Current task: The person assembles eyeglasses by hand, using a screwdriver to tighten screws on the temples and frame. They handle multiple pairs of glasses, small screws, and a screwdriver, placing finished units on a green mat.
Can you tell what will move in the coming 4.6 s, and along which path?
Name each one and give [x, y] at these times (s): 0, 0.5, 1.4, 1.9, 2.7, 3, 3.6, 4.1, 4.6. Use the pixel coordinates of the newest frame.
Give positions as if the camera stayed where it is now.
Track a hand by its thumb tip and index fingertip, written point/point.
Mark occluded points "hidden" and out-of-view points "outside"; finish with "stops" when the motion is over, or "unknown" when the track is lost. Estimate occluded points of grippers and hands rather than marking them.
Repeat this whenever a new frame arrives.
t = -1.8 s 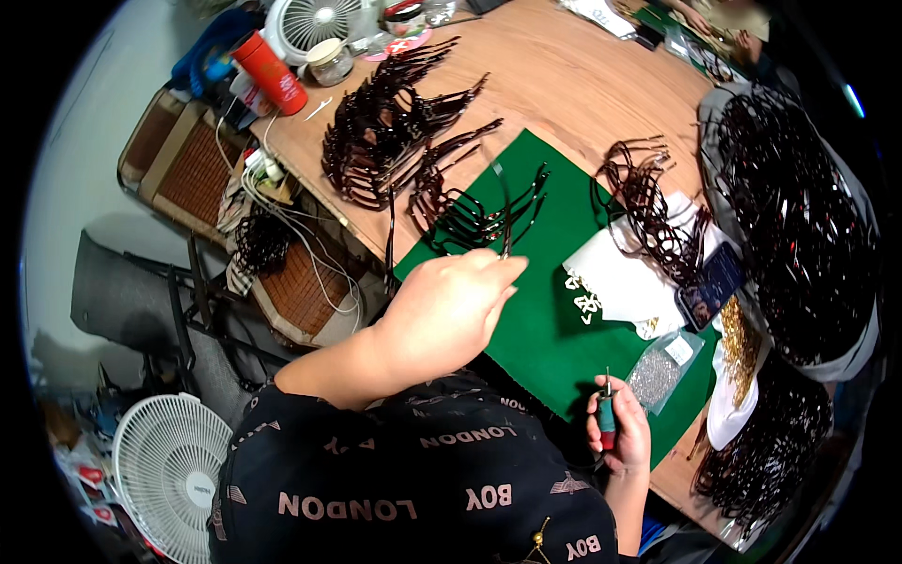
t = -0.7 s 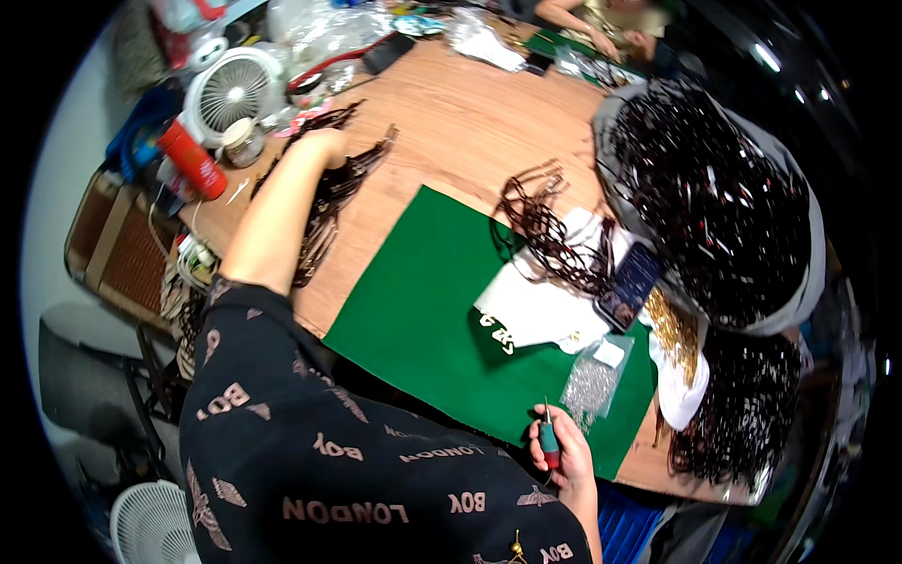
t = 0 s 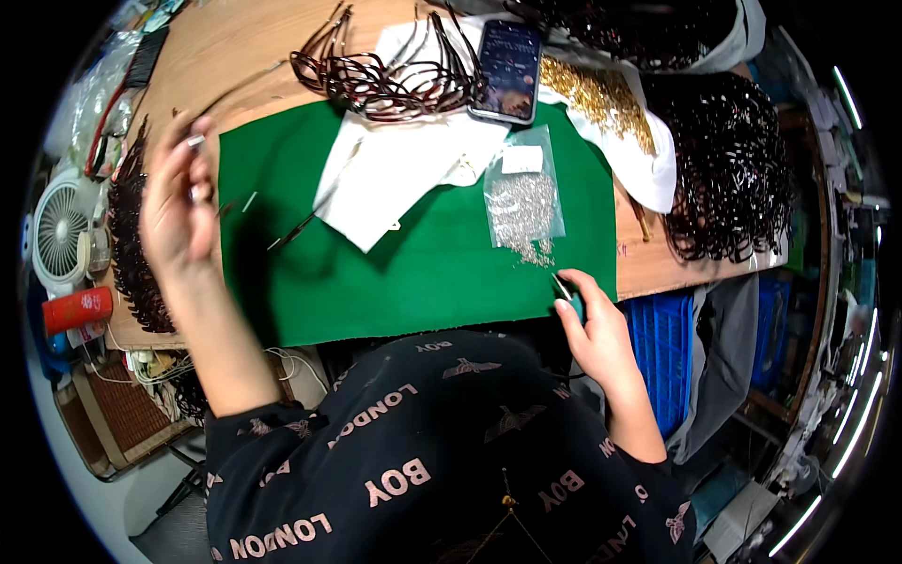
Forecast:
teal and red electric screwdriver: [564, 290] hidden hidden [510, 332] [544, 302] [540, 290] hidden hidden hidden
tortoiseshell eyeglass frame: [233, 211] [337, 312] [457, 351] [479, 365] [383, 319] [321, 270] [324, 252] [236, 327] [444, 359]
left hand: [183, 146]/[187, 115] [183, 273]/[206, 232] [389, 235]/[412, 241] [411, 254]/[454, 250] [328, 224]/[361, 218] [268, 219]/[258, 197] [385, 279]/[380, 252] [127, 343]/[121, 317] [354, 286]/[396, 272]
right hand: [564, 303]/[568, 275] [523, 303]/[519, 268] [519, 306]/[510, 271] [491, 298]/[455, 287] [529, 301]/[535, 278] [531, 292]/[542, 270] [513, 299]/[512, 268] [524, 312]/[518, 279] [532, 310]/[527, 279]

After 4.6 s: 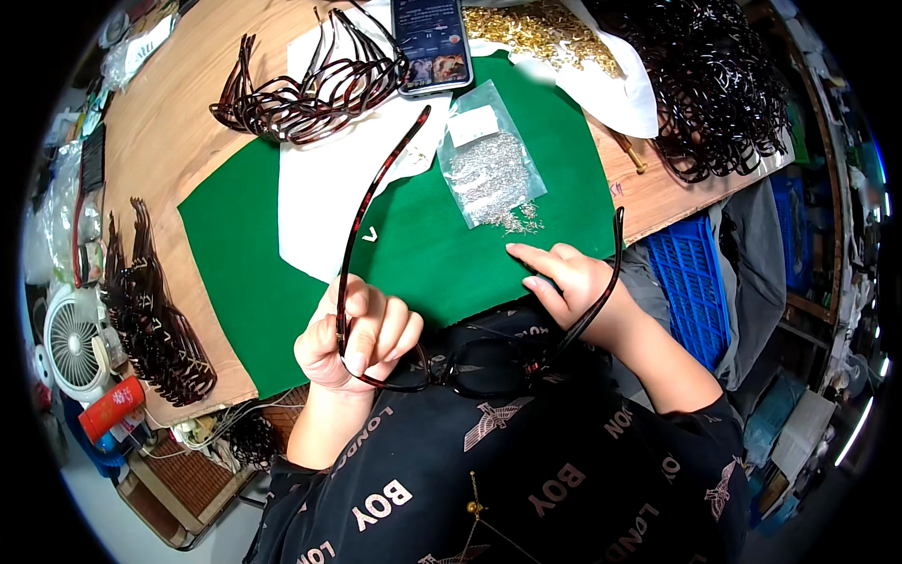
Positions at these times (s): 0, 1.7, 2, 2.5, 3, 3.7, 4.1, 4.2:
teal and red electric screwdriver: hidden hidden hidden hidden [495, 321] [491, 326] [514, 235] [519, 237]
tortoiseshell eyeglass frame: [440, 371] [461, 358] [463, 355] [476, 354] [481, 357] [487, 364] [234, 346] [222, 347]
left hand: [319, 329]/[355, 303] [359, 256]/[407, 244] [369, 253]/[410, 244] [377, 251]/[420, 242] [383, 245]/[426, 244] [394, 252]/[440, 251] [215, 385]/[206, 344] [207, 352]/[198, 325]
right hand: [535, 282]/[521, 250] [527, 269]/[516, 237] [528, 268]/[513, 238] [530, 269]/[515, 239] [468, 280]/[427, 276] [466, 277]/[429, 290] [498, 199]/[470, 201] [503, 199]/[477, 202]

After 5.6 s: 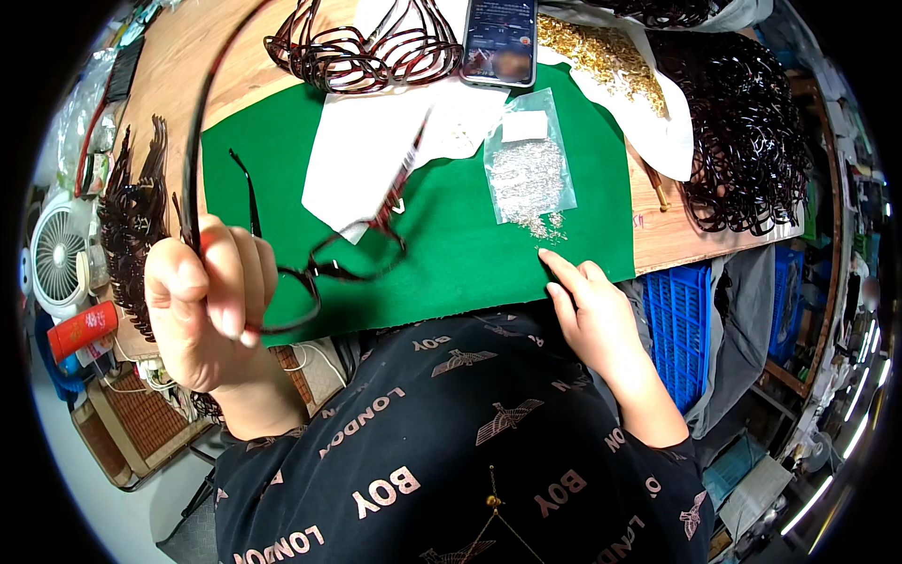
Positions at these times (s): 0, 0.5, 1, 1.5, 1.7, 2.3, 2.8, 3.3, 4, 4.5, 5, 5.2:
teal and red electric screwdriver: [567, 291] [551, 310] [530, 335] [519, 339] [519, 336] [559, 269] [556, 280] [553, 291] [518, 337] [529, 344] [458, 269] [450, 264]
tortoiseshell eyeglass frame: [311, 269] [477, 357] [507, 361] [500, 372] [496, 367] [377, 256] [364, 249] [453, 360] [493, 371] [487, 364] [273, 330] [262, 319]
left hand: [172, 319]/[183, 223] [396, 226]/[441, 229] [447, 247]/[483, 247] [443, 254]/[486, 253] [445, 254]/[491, 257] [317, 199]/[306, 167] [427, 298]/[421, 267] [367, 241]/[425, 238] [423, 266]/[486, 259] [441, 328]/[478, 302] [286, 323]/[257, 299] [288, 249]/[254, 210]
right hand: [556, 289]/[549, 255] [556, 289]/[546, 253] [510, 307]/[473, 287] [505, 298]/[469, 291] [509, 291]/[473, 289] [551, 274]/[559, 247] [546, 287]/[540, 256] [536, 289]/[519, 264] [507, 292]/[459, 287] [524, 296]/[473, 286] [449, 280]/[424, 232] [409, 268]/[383, 222]

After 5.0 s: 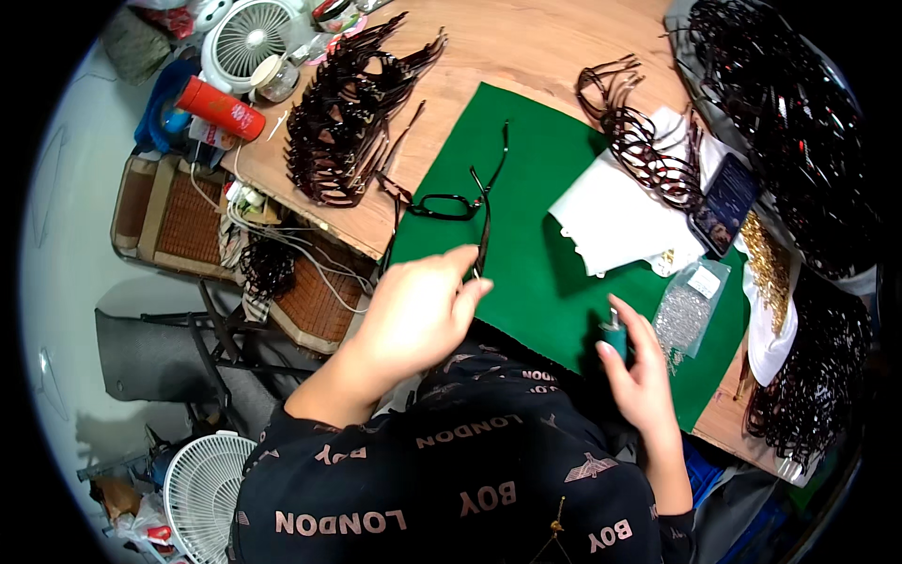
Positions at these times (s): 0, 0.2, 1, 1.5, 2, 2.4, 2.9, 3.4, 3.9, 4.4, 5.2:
teal and red electric screwdriver: [615, 341] [612, 335] [604, 309] [604, 309] [604, 309] [604, 309] [604, 309] [604, 309] [597, 300] [637, 367] [661, 408]
tortoiseshell eyeglass frame: [434, 271] [433, 255] [431, 197] stops
left hand: [480, 278]/[472, 241] [518, 229]/[526, 182] [532, 279]/[551, 255] [527, 288]/[548, 268] [429, 316]/[429, 321] [430, 330]/[427, 335] [460, 358]/[457, 363] [478, 369]/[475, 374] [486, 367]/[484, 371] [480, 361]/[479, 366] [470, 240]/[462, 238]
right hand: [604, 344]/[613, 300] [581, 316]/[598, 272] [650, 433]/[654, 428] [634, 453]/[636, 449] [569, 390]/[592, 389] [559, 407]/[580, 399] [566, 440]/[590, 424] [580, 441]/[597, 435] [587, 323]/[615, 284] [621, 382]/[636, 346] [660, 403]/[653, 382]

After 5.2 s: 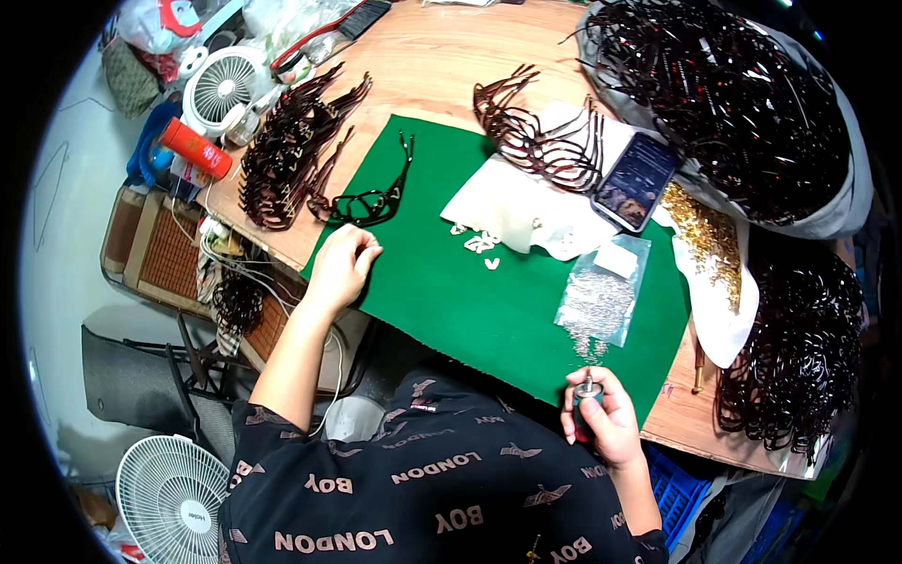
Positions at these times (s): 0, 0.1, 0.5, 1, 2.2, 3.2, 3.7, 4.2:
teal and red electric screwdriver: [588, 406] [595, 408] [654, 431] [619, 415] [582, 436] [558, 422] [579, 388] hidden
tortoiseshell eyeglass frame: hidden hidden hidden [531, 168] [521, 443] [521, 453] [452, 334] [431, 306]
left hand: [380, 252]/[372, 251] [428, 278]/[421, 275] [567, 263]/[586, 248] [508, 141]/[515, 131] [511, 345]/[565, 329] [532, 354]/[564, 328] [414, 247]/[435, 226] [489, 346]/[498, 326]
right hand: [583, 400]/[575, 378] [591, 405]/[584, 381] [641, 432]/[646, 401] [608, 417]/[619, 387] [574, 411]/[556, 387] [553, 391]/[538, 387] [574, 403]/[582, 370] [577, 402]/[581, 371]

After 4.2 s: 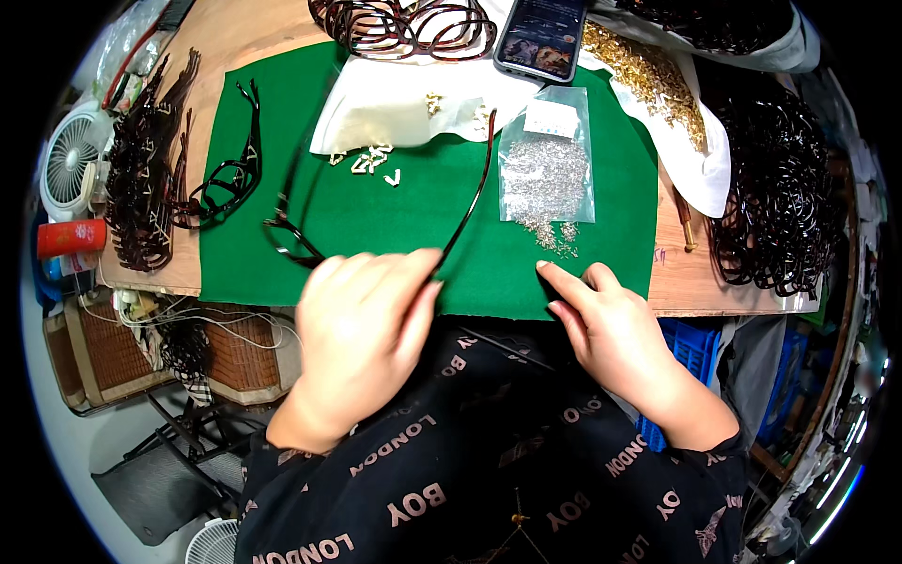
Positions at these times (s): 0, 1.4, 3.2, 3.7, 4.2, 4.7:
teal and red electric screwdriver: hidden [562, 357] hidden [566, 360] [547, 355] [595, 308]
tortoiseshell eyeglass frame: [338, 268] [509, 388] [228, 208] stops
tortoiseshell eyeglass frame: [421, 41] [421, 41] [325, 347] [512, 375] [511, 388] [436, 360]
left hand: [427, 291]/[426, 262] [483, 291]/[524, 287] [155, 424]/[127, 372] [453, 266]/[485, 208] [455, 285]/[488, 222] [366, 287]/[399, 223]
right hand: [563, 308]/[553, 270] [557, 318]/[516, 315] [577, 300]/[562, 263] [552, 316]/[507, 301] [535, 302]/[493, 306] [577, 312]/[575, 282]

